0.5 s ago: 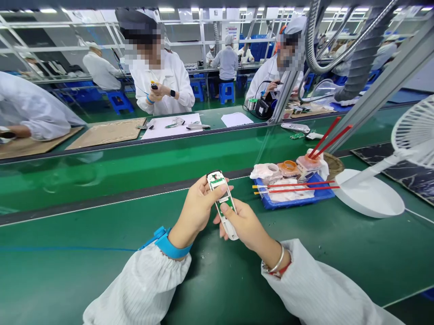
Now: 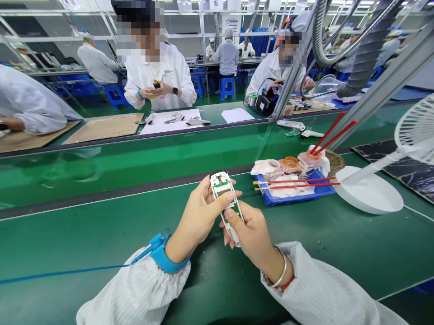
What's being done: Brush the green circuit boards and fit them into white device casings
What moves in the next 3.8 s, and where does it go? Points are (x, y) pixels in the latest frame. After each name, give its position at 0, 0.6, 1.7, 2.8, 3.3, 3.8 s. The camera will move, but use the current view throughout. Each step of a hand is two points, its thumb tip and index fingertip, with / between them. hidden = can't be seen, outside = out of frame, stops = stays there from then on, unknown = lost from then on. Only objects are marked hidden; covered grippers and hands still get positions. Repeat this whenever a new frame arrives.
white casing with green circuit board: (227, 208) (226, 209) hidden (158, 158) stops
white casing with green circuit board: (290, 125) (290, 125) (290, 125) (315, 104) (322, 74) (248, 177)
long red-handled brush: (297, 186) (297, 186) (297, 186) hidden (383, 194) (366, 192)
right hand: (225, 208)/(224, 223) (223, 203)/(224, 216) (305, 186)/(301, 188) unknown

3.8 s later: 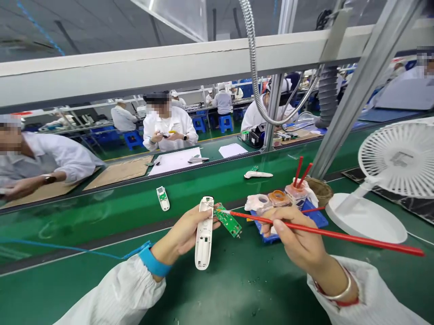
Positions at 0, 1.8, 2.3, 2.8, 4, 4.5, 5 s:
white casing with green circuit board: (204, 233) (159, 269) (155, 267) (186, 230) (212, 186) stops
white casing with green circuit board: (258, 174) (258, 174) (258, 174) (258, 174) (192, 189) (201, 230) (199, 247)
long red-handled brush: (315, 231) hidden (288, 278) hidden (323, 227) (301, 235) (331, 193)
left hand: (216, 210)/(217, 204) (208, 241)/(210, 230) (203, 239)/(206, 228) (209, 209)/(210, 205) (185, 178)/(185, 178) (202, 206)/(209, 201) (204, 218)/(211, 215)

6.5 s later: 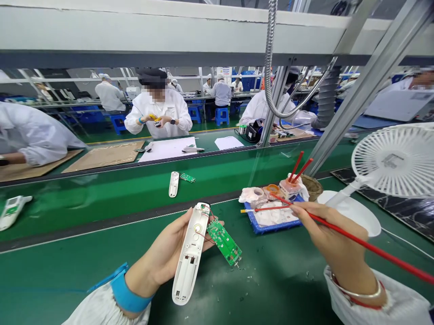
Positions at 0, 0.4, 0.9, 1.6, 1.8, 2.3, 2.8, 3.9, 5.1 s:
white casing with green circuit board: (191, 254) (198, 256) (194, 258) (198, 251) (204, 252) (219, 247) (223, 236) (223, 237) (231, 254)
long red-handled brush: (342, 233) (317, 271) (310, 266) (285, 215) stops
left hand: (197, 211)/(213, 216) (204, 212)/(219, 218) (201, 214)/(215, 220) (210, 228)/(216, 217) (217, 229)/(222, 225) (225, 237)/(232, 235) (219, 237)/(236, 225) (224, 236)/(232, 227) (229, 234)/(237, 229)
right hand: (293, 210)/(296, 213) (300, 263)/(301, 272) (291, 258)/(291, 266) (292, 211)/(303, 232) (284, 215)/(300, 236) (253, 254)/(238, 253) (233, 267)/(229, 252) (223, 242)/(228, 238) (231, 235)/(237, 221)

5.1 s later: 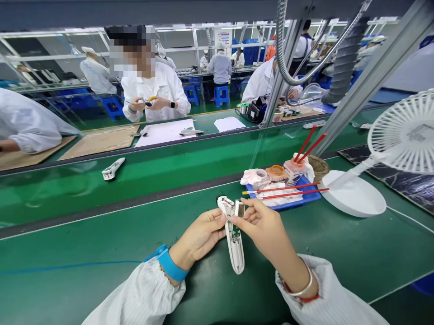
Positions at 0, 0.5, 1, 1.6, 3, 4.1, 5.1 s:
white casing with green circuit board: (232, 234) (231, 232) (229, 233) (229, 233) (222, 222) (221, 222) (220, 235)
left hand: (230, 216)/(238, 210) (230, 215)/(238, 209) (229, 216)/(238, 210) (231, 219)/(225, 192) (229, 220)/(237, 221) (228, 229)/(237, 215) (227, 219)/(228, 197)
right hand: (232, 216)/(238, 203) (229, 218)/(233, 203) (229, 220)/(231, 204) (227, 231)/(226, 211) (238, 227)/(236, 212) (236, 220)/(234, 213) (238, 217)/(235, 208)

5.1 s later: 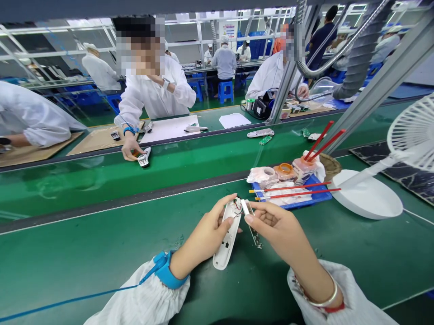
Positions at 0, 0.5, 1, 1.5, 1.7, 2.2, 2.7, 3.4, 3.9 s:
white casing with green circuit board: (228, 234) (226, 235) (225, 229) (230, 231) (235, 230) (236, 228) (236, 229) (232, 229) (231, 233)
left hand: (234, 218)/(235, 195) (233, 218)/(236, 196) (225, 215)/(241, 220) (232, 216)/(239, 197) (232, 212)/(227, 191) (236, 211)/(224, 187) (233, 211)/(227, 190) (241, 218)/(230, 194) (235, 209)/(226, 192)
right hand: (247, 216)/(243, 207) (246, 217)/(241, 207) (236, 227)/(237, 211) (237, 218)/(240, 201) (239, 216)/(243, 199) (236, 215)/(242, 197) (234, 219)/(238, 202) (236, 223)/(235, 202) (231, 227)/(231, 200)

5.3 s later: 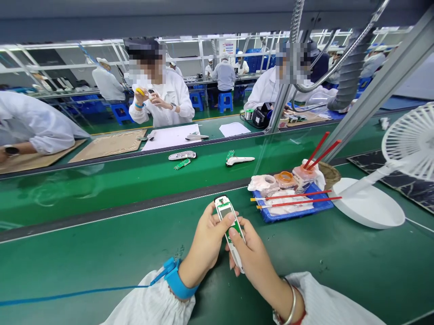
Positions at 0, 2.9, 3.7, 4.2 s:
white casing with green circuit board: (232, 234) (138, 181) stops
white casing with green circuit board: (182, 155) hidden (183, 246) (187, 248)
long red-handled brush: (299, 202) (304, 199) (315, 184) (288, 173)
right hand: (230, 226)/(228, 223) (301, 198)/(297, 203) (310, 187)/(294, 189) (280, 184)/(263, 188)

